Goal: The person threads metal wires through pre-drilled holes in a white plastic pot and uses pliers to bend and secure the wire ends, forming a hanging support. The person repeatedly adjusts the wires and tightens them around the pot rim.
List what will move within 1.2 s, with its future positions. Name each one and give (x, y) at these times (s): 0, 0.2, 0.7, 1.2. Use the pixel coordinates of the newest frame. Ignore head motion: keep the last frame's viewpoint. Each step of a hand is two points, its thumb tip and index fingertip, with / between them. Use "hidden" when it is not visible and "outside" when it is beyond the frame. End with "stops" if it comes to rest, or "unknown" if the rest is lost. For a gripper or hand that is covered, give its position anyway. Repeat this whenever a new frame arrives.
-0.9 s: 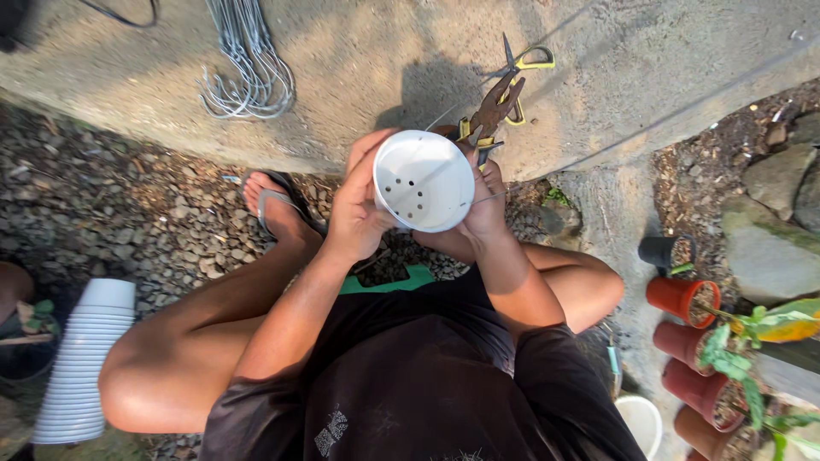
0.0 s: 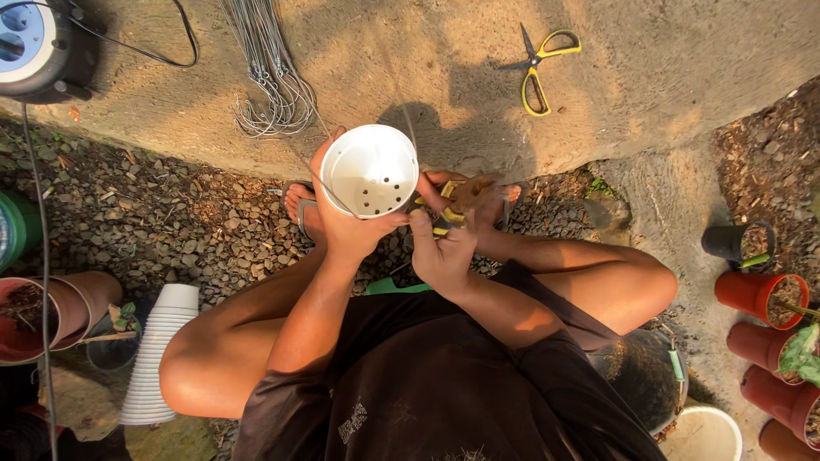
white plastic pot with wires: (369, 172) (365, 176) (376, 178) (421, 200)
rusty pliers with yellow-black handles: (461, 202) (459, 209) (468, 220) (530, 115)
left hand: (407, 220)/(339, 140) (401, 227)/(341, 139) (403, 219)/(361, 149) (451, 250)/(383, 157)
right hand: (416, 211)/(418, 181) (410, 218)/(418, 186) (417, 224)/(424, 194) (473, 162)/(473, 150)

